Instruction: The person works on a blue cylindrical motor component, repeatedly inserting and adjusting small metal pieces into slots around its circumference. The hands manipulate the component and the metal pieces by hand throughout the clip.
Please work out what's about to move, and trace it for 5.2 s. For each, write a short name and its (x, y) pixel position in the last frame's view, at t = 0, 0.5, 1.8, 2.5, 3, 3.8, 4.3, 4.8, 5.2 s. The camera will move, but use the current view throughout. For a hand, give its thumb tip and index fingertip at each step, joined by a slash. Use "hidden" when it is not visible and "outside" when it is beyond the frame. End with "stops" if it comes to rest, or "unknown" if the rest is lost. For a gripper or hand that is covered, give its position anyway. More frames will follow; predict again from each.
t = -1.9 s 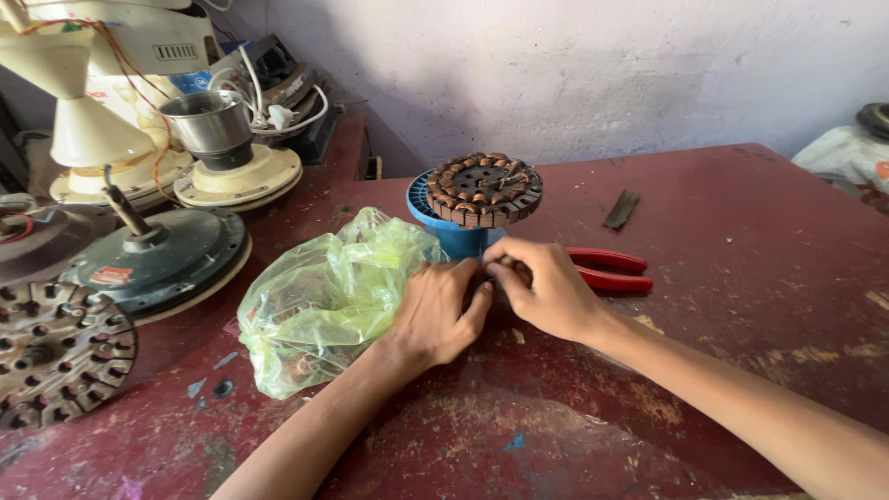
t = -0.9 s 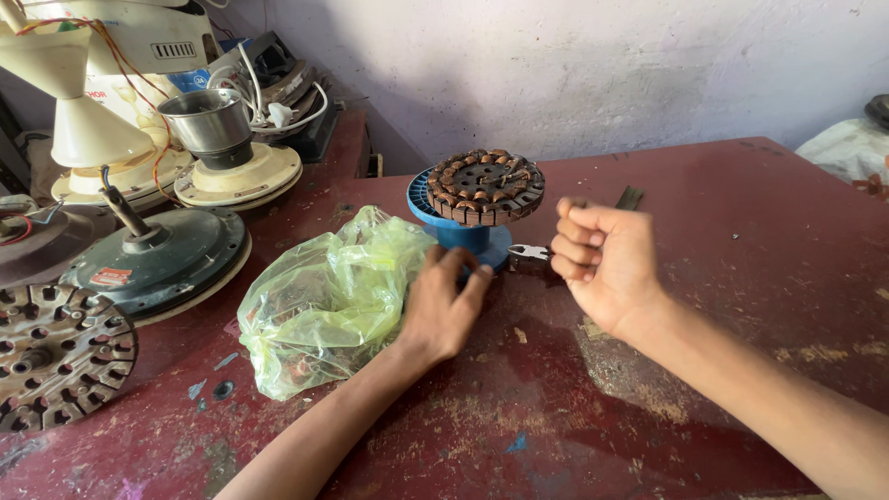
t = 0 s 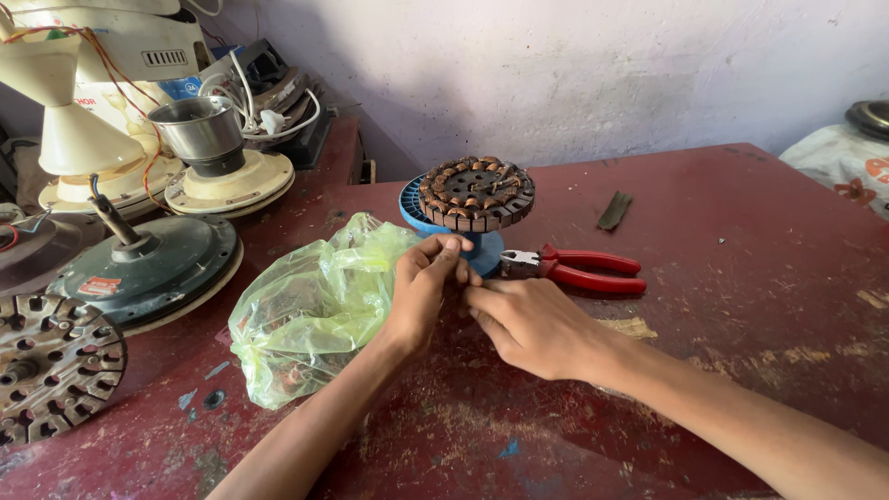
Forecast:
small bunch of thin copper wire: (464, 278) (451, 300) (456, 294) (487, 272) (500, 269) (496, 263) (468, 263) (452, 277) (462, 285)
left hand: (453, 241)/(468, 249) (443, 224)/(452, 239) (444, 259)/(440, 254) (475, 296)/(469, 292) (487, 304)/(485, 297) (489, 272)/(491, 270) (463, 241)/(475, 241) (450, 234)/(455, 236) (458, 264)/(461, 255)
right hand: (480, 316)/(479, 314) (477, 330)/(471, 330) (468, 332)/(467, 319) (496, 274)/(490, 271) (503, 246)/(489, 247) (518, 225)/(505, 197) (485, 295)/(475, 288) (462, 314)/(462, 303) (466, 327)/(470, 323)

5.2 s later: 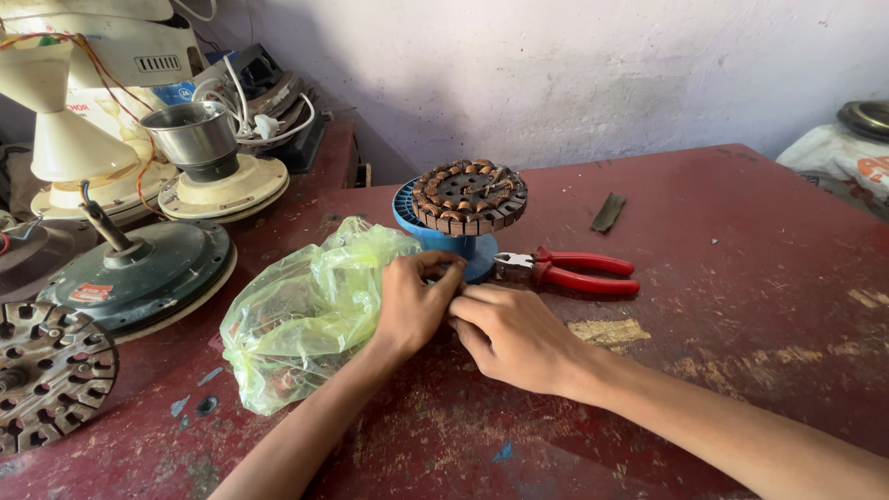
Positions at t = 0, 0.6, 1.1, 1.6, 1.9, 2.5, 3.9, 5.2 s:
small bunch of thin copper wire: (457, 287) (492, 274) (492, 266) (470, 266) (455, 278) (461, 284) (471, 255) (475, 261)
left hand: (454, 267)/(456, 258) (487, 304)/(492, 286) (483, 279)/(483, 278) (464, 248)/(478, 243) (451, 233)/(463, 232) (457, 244)/(462, 247) (452, 241)/(476, 253) (463, 290)/(473, 265)
right hand: (462, 330)/(465, 326) (495, 249)/(480, 257) (509, 227)/(487, 225) (473, 293)/(476, 287) (462, 311)/(470, 304) (473, 313)/(475, 305) (486, 256)/(465, 233) (481, 256)/(466, 254)

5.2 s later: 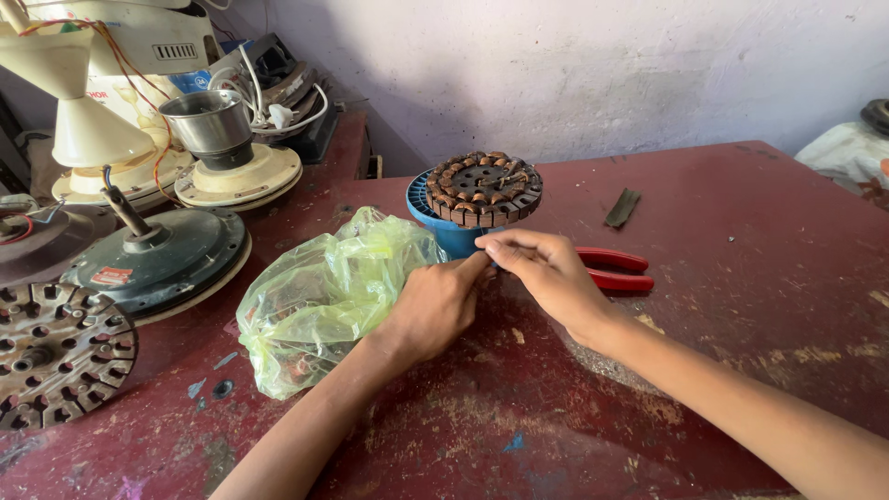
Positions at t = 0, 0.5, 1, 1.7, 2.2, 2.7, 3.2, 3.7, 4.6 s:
small bunch of thin copper wire: (486, 254) (463, 244) (471, 266) (482, 286) (499, 277) (503, 278) (513, 269) (506, 270) (503, 269)
left hand: (473, 283)/(484, 258) (452, 238)/(460, 257) (438, 235)/(466, 251) (479, 265)/(486, 275) (504, 306)/(501, 295) (510, 316)/(503, 306) (515, 315)/(509, 296) (510, 325)/(504, 307) (502, 299)/(501, 301)
right hand: (492, 250)/(477, 248) (487, 256)/(476, 241) (507, 285)/(500, 281) (494, 319)/(494, 312) (501, 257)/(486, 262) (511, 246)/(496, 254) (517, 239)/(516, 242) (503, 236)/(503, 240) (502, 240)/(496, 246)

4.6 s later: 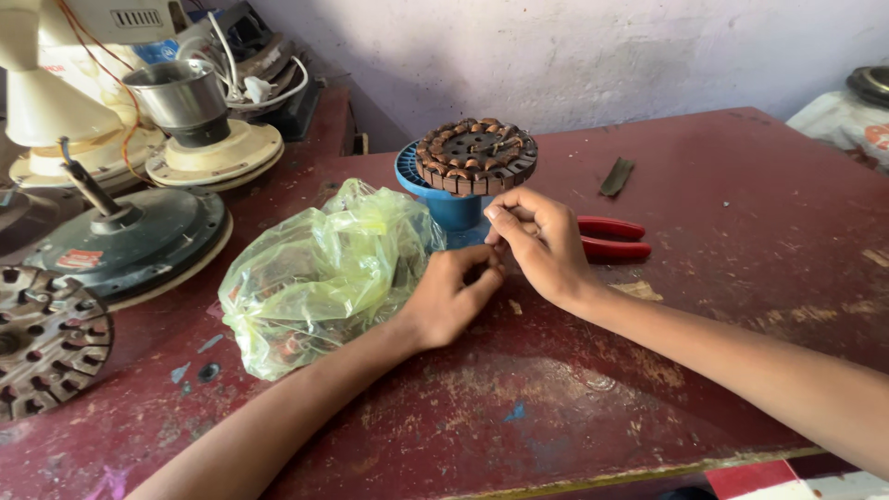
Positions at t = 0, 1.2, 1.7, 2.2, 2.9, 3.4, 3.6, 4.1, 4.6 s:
small bunch of thin copper wire: (496, 243) (495, 258) (474, 241) (458, 251) (474, 231) (492, 236) (491, 236) (480, 235) (466, 233)
left hand: (496, 274)/(494, 277) (501, 276)/(499, 291) (463, 231)/(487, 264) (435, 227)/(469, 245) (473, 236)/(469, 263) (485, 243)/(478, 273) (485, 244)/(484, 274) (469, 235)/(484, 261) (455, 229)/(472, 252)
right hand: (494, 213)/(489, 220) (486, 210)/(477, 207) (479, 196)/(456, 185) (491, 275)/(488, 287) (492, 204)/(476, 220) (501, 201)/(508, 199) (505, 198)/(508, 207) (494, 189)/(480, 171) (478, 228)/(475, 231)

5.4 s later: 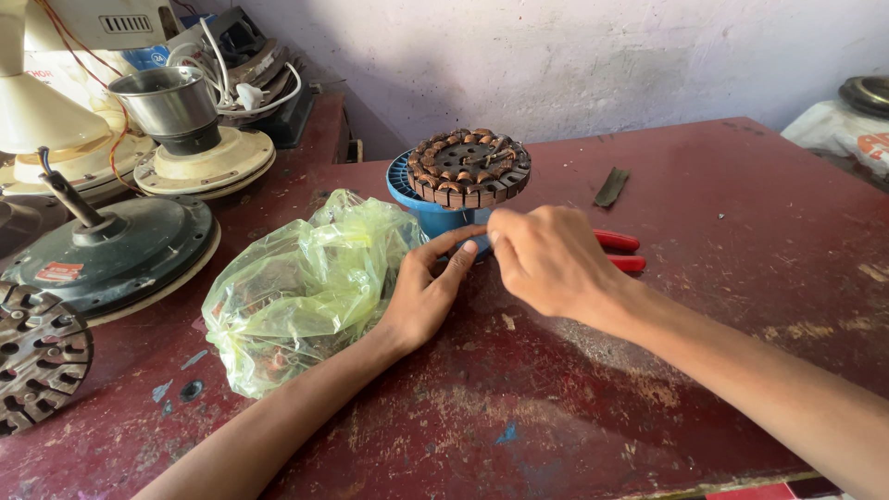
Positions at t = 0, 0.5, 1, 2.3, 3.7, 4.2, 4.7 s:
small bunch of thin copper wire: (481, 243) (469, 263) (472, 248) (478, 247) (455, 256) stops
left hand: (471, 247)/(481, 235) (468, 244)/(479, 258) (466, 251)/(462, 274) (469, 254)/(476, 254) (449, 230)/(457, 232) (444, 226)/(451, 224) (441, 234)/(446, 239)
right hand: (502, 233)/(505, 253) (495, 301)/(504, 309) (495, 234)/(484, 239) (493, 207)/(477, 196) (470, 280)/(467, 252) (467, 271)/(462, 254) (464, 279)/(462, 271)

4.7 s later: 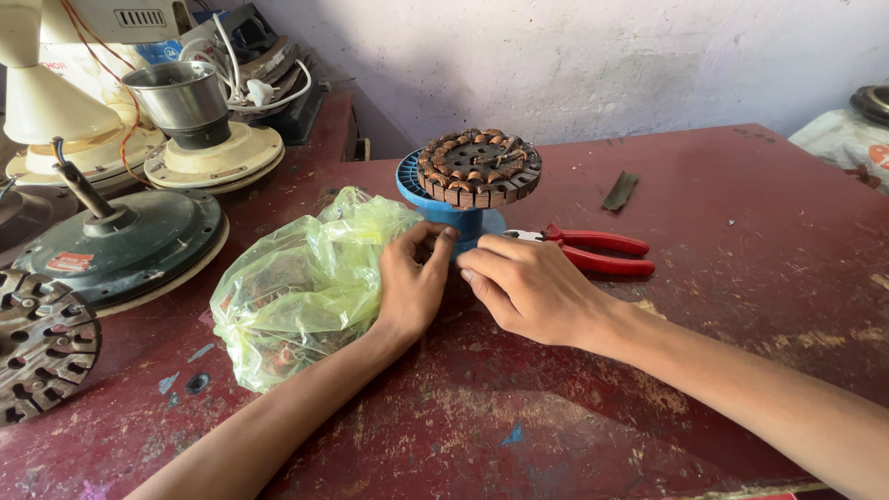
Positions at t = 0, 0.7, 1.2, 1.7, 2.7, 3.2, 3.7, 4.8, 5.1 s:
small bunch of thin copper wire: (457, 258) (464, 272) (464, 278) (473, 264) (497, 252) (496, 253) (459, 246) (488, 248) (496, 262)
left hand: (448, 234)/(453, 239) (457, 250)/(458, 257) (459, 255)/(460, 263) (463, 254)/(464, 255) (486, 276)/(484, 276) (485, 274)/(483, 273) (445, 226)/(468, 242) (487, 267)/(485, 267) (496, 288)/(491, 282)
right hand: (471, 279)/(468, 272) (477, 306)/(493, 303) (476, 323)/(487, 319) (487, 278)/(508, 285) (517, 217)/(504, 218) (511, 201)/(496, 202) (480, 266)/(472, 252) (491, 228)/(485, 237) (501, 222)/(497, 234)

